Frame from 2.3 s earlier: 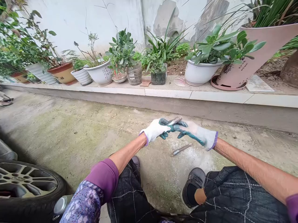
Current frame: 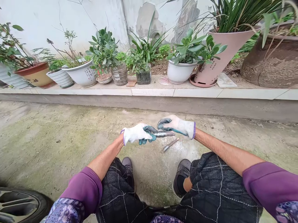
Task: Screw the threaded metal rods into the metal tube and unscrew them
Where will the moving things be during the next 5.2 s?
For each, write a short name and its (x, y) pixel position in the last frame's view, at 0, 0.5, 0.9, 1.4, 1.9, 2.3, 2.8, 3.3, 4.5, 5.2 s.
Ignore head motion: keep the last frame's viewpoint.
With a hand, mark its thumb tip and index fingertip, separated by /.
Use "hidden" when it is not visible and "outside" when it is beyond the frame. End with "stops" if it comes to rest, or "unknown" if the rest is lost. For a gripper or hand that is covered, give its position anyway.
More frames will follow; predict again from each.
long rod with silver coiled band: (155, 134) (146, 117) (154, 137) (152, 120) (151, 128) (146, 130) (147, 123) (151, 139) (150, 117) (149, 120)
left hand: (155, 139)/(157, 137) (148, 120)/(147, 119) (153, 142)/(154, 138) (154, 126)/(152, 123) (157, 124)/(161, 130) (148, 136)/(146, 134) (153, 128)/(149, 131) (148, 142)/(148, 143) (153, 123)/(151, 123) (149, 124)/(148, 125)
right hand: (160, 128)/(159, 129) (158, 128)/(158, 130) (163, 129)/(161, 131) (156, 123)/(159, 124) (158, 120)/(162, 125) (161, 128)/(159, 130) (158, 128)/(157, 132) (162, 133)/(163, 135) (166, 126)/(164, 129) (162, 130)/(162, 133)

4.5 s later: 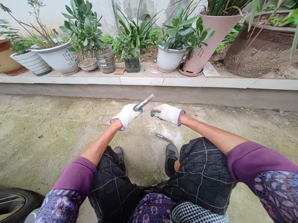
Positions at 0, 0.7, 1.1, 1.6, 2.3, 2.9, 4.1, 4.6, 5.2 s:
long rod with silver coiled band: (138, 107) (137, 110) (141, 116) (144, 112) (140, 107) (142, 110) hidden (143, 118) (133, 106)
left hand: (141, 113)/(139, 113) (138, 114)/(137, 115) (139, 119)/(139, 118) (144, 116)/(144, 116) (143, 112)/(142, 112) (145, 114)/(144, 113) unknown
right hand: (153, 115)/(152, 118) (150, 119)/(150, 122) (156, 107)/(155, 109) (151, 119)/(150, 119) (151, 117)/(151, 119) (154, 114)/(153, 116) (150, 116)/(149, 117) (155, 113)/(152, 113) (150, 119)/(148, 119)

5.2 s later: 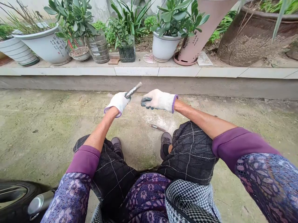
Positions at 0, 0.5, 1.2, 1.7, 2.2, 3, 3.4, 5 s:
long rod with silver coiled band: (128, 95) (137, 100) (136, 108) (130, 92) (135, 110) (109, 89) (138, 112) hidden
left hand: (130, 99)/(130, 100) (140, 105)/(139, 106) (131, 109)/(132, 109) (136, 99)/(135, 99) (131, 111)/(132, 112) (114, 94)/(114, 94) (136, 114)/(138, 114) unknown
right hand: (145, 106)/(143, 106) (149, 99)/(147, 100) (146, 102)/(144, 104) (142, 100)/(141, 100) unknown

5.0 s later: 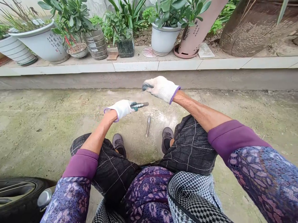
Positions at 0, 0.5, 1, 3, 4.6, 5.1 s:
long rod with silver coiled band: hidden (128, 94) (135, 103) (141, 114) (123, 104) (127, 93)
right hand: (146, 89)/(145, 90) (141, 106)/(141, 108) (144, 94)/(142, 96) (148, 87)/(148, 89) (141, 98)/(140, 99) (140, 101)/(139, 103)

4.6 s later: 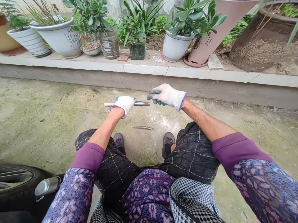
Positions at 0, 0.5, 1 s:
long rod with silver coiled band: (130, 103) (136, 94) (135, 105)
left hand: (135, 107)/(134, 106) (138, 98)/(140, 96) (137, 107)/(138, 107)

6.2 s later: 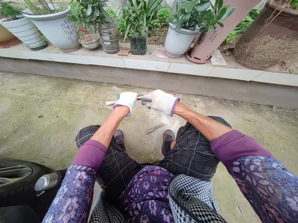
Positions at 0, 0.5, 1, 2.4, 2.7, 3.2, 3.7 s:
long rod with silver coiled band: (133, 98) (142, 98) hidden hidden (131, 83) (138, 79) (166, 73)
left hand: (140, 99)/(135, 99) (142, 101)/(143, 102) unknown
right hand: (146, 104)/(146, 106) (156, 95)/(154, 97) (147, 103)/(146, 105) (153, 95)/(149, 94) (139, 100)/(136, 97) (147, 86)/(145, 78) (169, 81)/(167, 78)

